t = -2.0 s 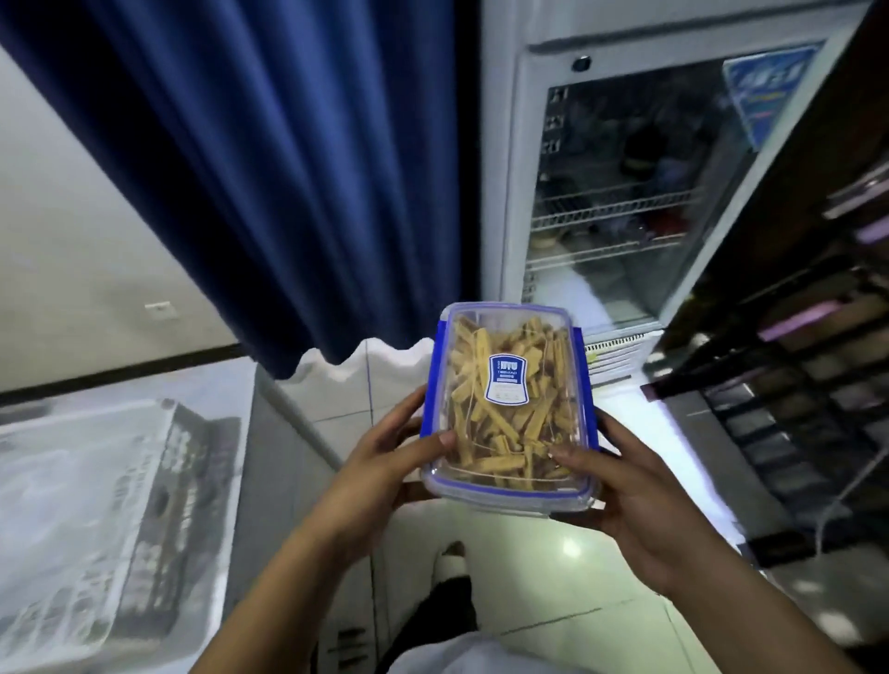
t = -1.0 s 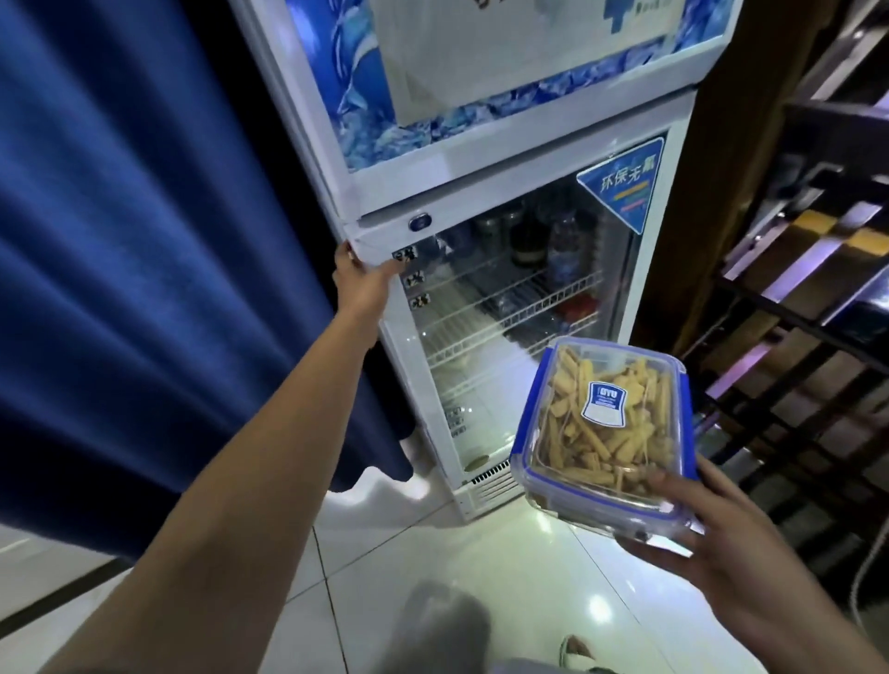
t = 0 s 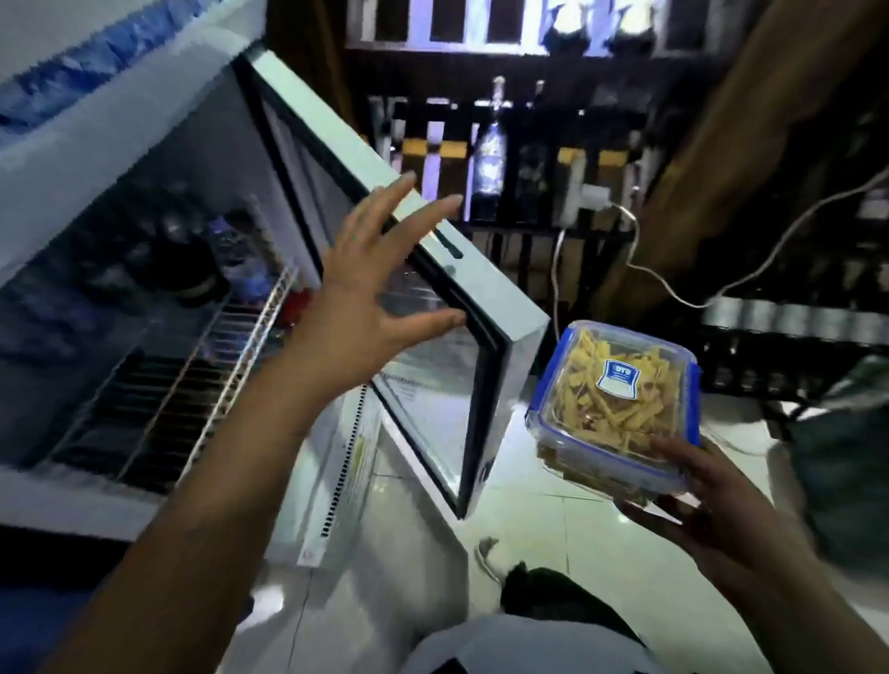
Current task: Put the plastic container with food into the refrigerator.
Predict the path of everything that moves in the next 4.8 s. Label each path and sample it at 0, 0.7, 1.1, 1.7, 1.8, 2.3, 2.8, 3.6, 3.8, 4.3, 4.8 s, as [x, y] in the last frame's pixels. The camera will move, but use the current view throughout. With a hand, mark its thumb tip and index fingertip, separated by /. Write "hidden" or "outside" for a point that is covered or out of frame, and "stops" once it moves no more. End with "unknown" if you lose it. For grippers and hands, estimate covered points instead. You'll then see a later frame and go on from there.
blue-clipped plastic container of yellow food strips: [615, 406] [689, 332] [709, 284] [517, 307] [467, 319] [274, 334] [230, 335] [180, 324] [185, 326] stops
white-framed glass refrigerator door: [403, 320] [445, 230] [436, 213] [361, 183] stops
left hand: [463, 318]/[448, 212] [592, 153]/[607, 88] [598, 106]/[598, 59] [494, 342]/[474, 329] [447, 347]/[429, 339] [255, 364]/[236, 356] [274, 342]/[230, 332] [236, 323]/[221, 305] [234, 339]/[221, 299] [291, 347]/[237, 311] [366, 422]/[296, 444]
right hand: [653, 447]/[649, 423] [719, 366]/[715, 351] [743, 312]/[738, 294] [560, 310]/[550, 294] [510, 320]/[498, 302] [301, 319]/[294, 302] [251, 311]/[251, 306] [301, 330]/[260, 305] [307, 328]/[263, 307] [311, 336]/[266, 311] [358, 399]/[302, 402]

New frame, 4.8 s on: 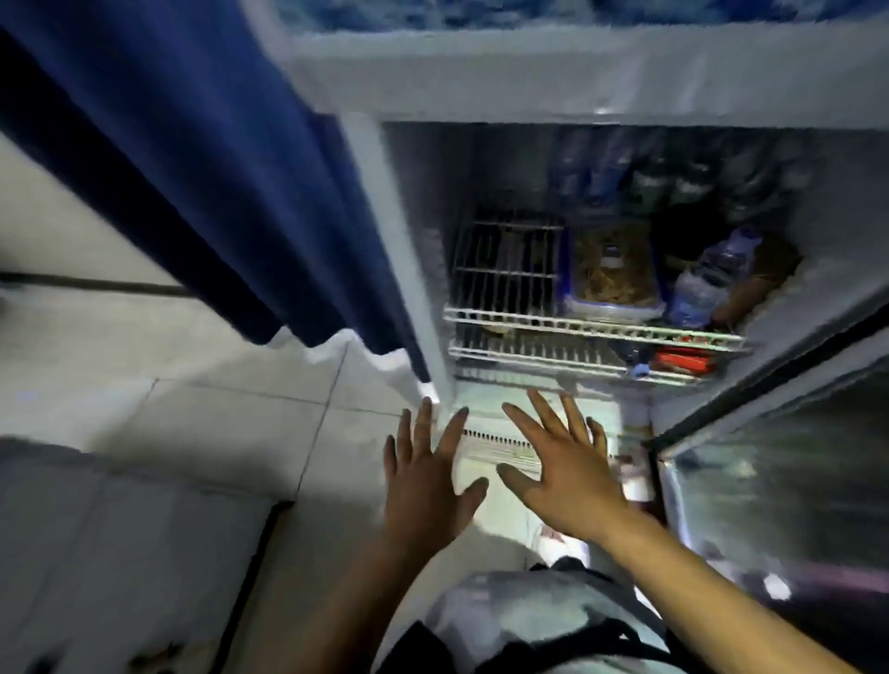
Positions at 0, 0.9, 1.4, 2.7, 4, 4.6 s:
blue-clipped plastic container of pale round food: hidden outside outside outside outside [117, 609]
left hand: [488, 472]/[460, 400] outside outside outside outside outside/[83, 588]
right hand: [500, 462]/[504, 398] outside outside outside outside outside/[176, 644]

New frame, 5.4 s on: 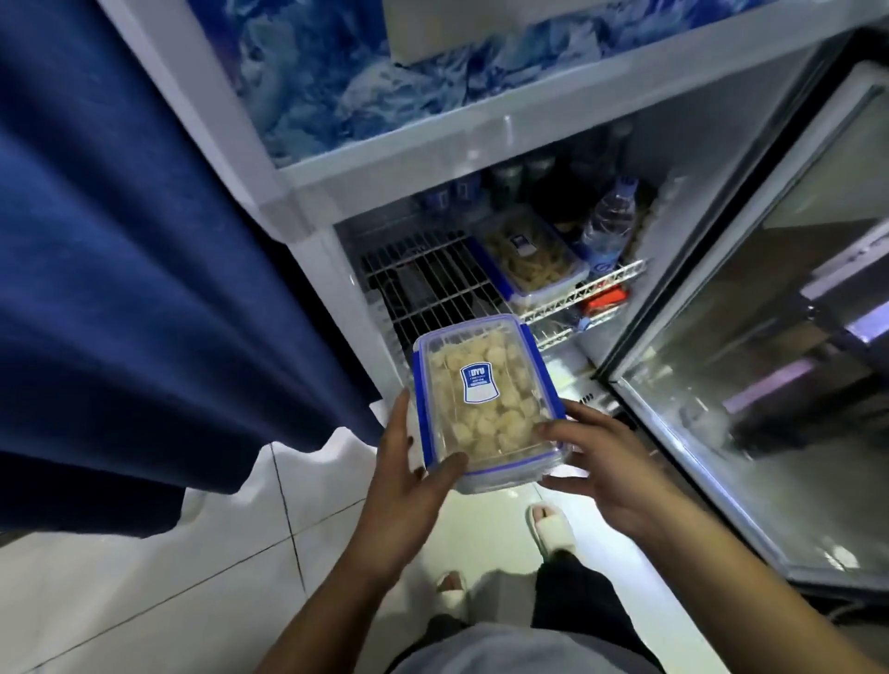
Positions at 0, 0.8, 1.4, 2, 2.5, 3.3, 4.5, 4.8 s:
blue-clipped plastic container of pale round food: [485, 399] [473, 310] [459, 278] [457, 282] [451, 292] stops
white-framed glass refrigerator door: [778, 347] [778, 347] [778, 347] [778, 347] [778, 347] [778, 347] outside outside
left hand: [463, 449]/[424, 389] [483, 390]/[485, 330] [453, 335]/[480, 277] [474, 358]/[483, 297] [498, 365]/[491, 303] [805, 484]/[839, 373] outside outside
right hand: [536, 438]/[533, 415] [538, 297]/[534, 275] [553, 342]/[536, 284] [548, 347]/[535, 285] [552, 346]/[538, 284] outside outside outside

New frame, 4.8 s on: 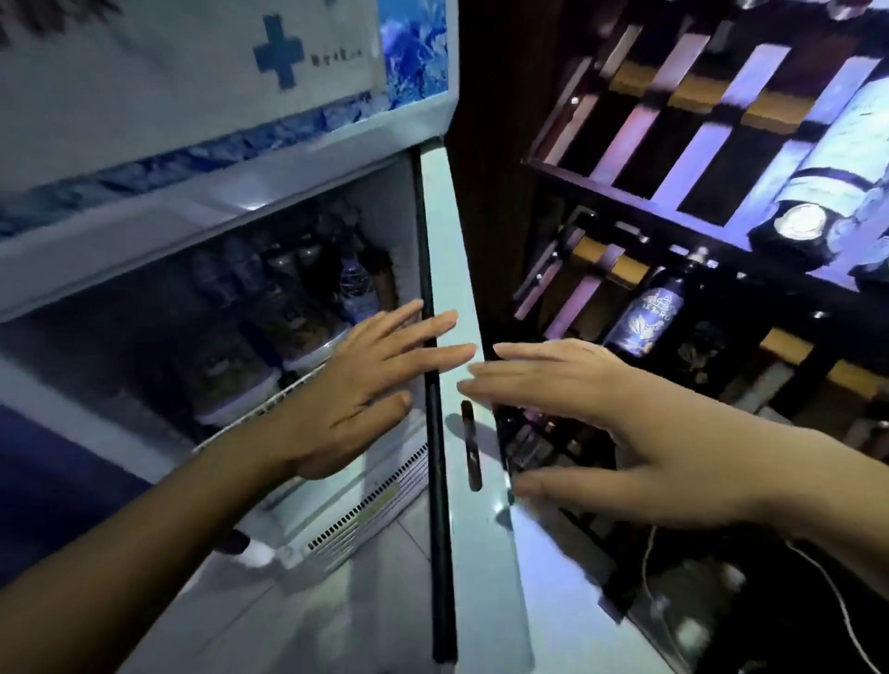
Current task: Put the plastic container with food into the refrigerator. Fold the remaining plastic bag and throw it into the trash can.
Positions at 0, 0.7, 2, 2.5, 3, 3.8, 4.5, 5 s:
white-framed glass refrigerator door: [469, 417] [258, 384] [163, 551] hidden hidden hidden hidden hidden
left hand: [417, 384]/[466, 341] [134, 479]/[68, 384] outside unknown
right hand: [512, 476]/[457, 371] [183, 373]/[197, 280] outside unknown

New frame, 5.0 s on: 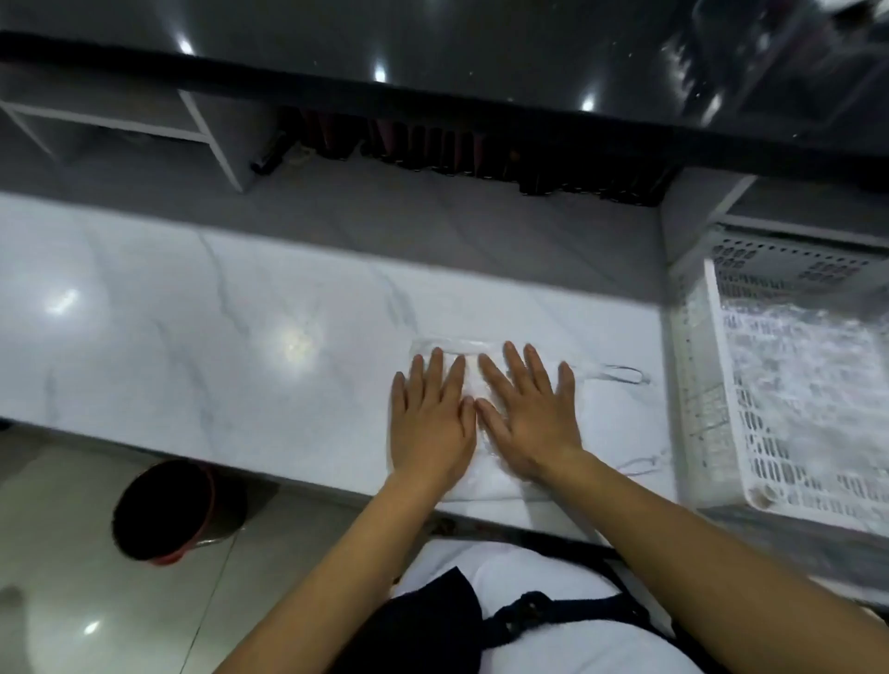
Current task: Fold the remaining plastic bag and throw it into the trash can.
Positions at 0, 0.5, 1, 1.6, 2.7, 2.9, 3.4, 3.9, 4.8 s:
clear plastic bag: [500, 417] [506, 408] [493, 404] [510, 402] [741, 443] [741, 443] hidden hidden [486, 406]
clear plastic bag: [813, 389] [813, 389] [813, 389] [813, 389] [815, 371] [874, 331] [558, 352] [480, 393] [485, 397]
left hand: [466, 393]/[454, 351] [459, 398]/[438, 354] [443, 380]/[429, 335] [467, 366]/[435, 323] [821, 313]/[824, 305] [876, 269]/[875, 242] [499, 361]/[470, 308] [428, 376]/[400, 334] [455, 359]/[436, 316]
right hand: [481, 397]/[486, 353] [478, 406]/[482, 356] [525, 379]/[541, 331] [541, 358]/[562, 319] outside/[882, 427] outside [564, 365]/[558, 305] [477, 398]/[485, 348] [506, 372]/[522, 326]

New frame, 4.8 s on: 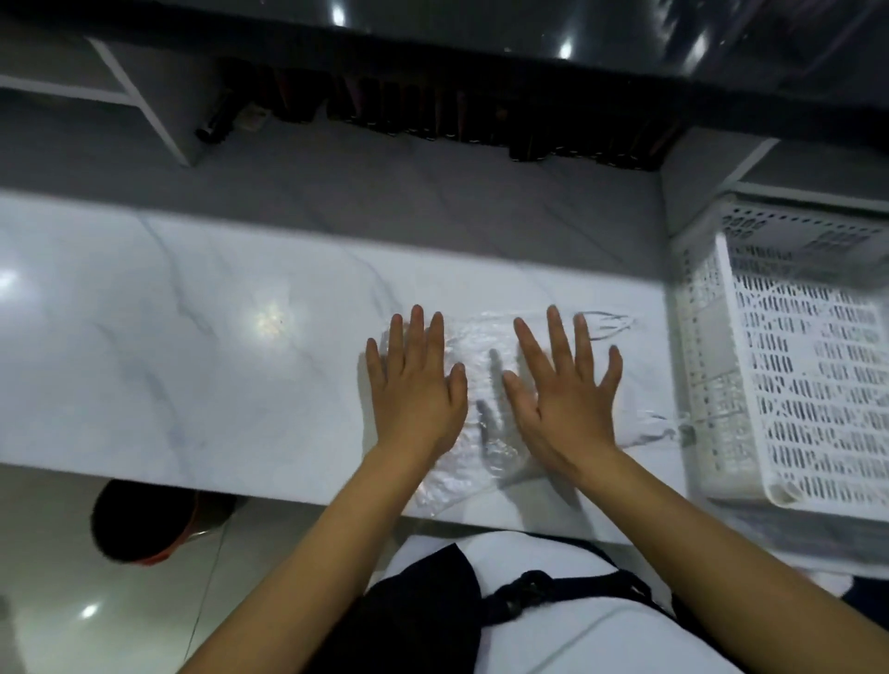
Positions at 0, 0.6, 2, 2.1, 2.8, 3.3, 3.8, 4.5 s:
clear plastic bag: [486, 403] [513, 400] [516, 407] [522, 417] [511, 427] [512, 424] [501, 422] [512, 418]
clear plastic bag: [486, 396] [519, 394] [535, 397] [540, 408] [523, 429] [521, 424] [513, 424] [523, 422]
left hand: [452, 358]/[428, 309] [474, 366]/[443, 315] [488, 399]/[517, 383] [493, 413]/[522, 397] [486, 397]/[497, 364] [490, 432]/[482, 379] [481, 443]/[463, 388] [472, 412]/[481, 364]
right hand: [509, 371]/[524, 318] [567, 345]/[587, 304] [514, 442]/[524, 385] [528, 450]/[532, 398] [502, 403]/[515, 354] [547, 390]/[554, 346] [500, 404]/[497, 357] [540, 493]/[538, 444]

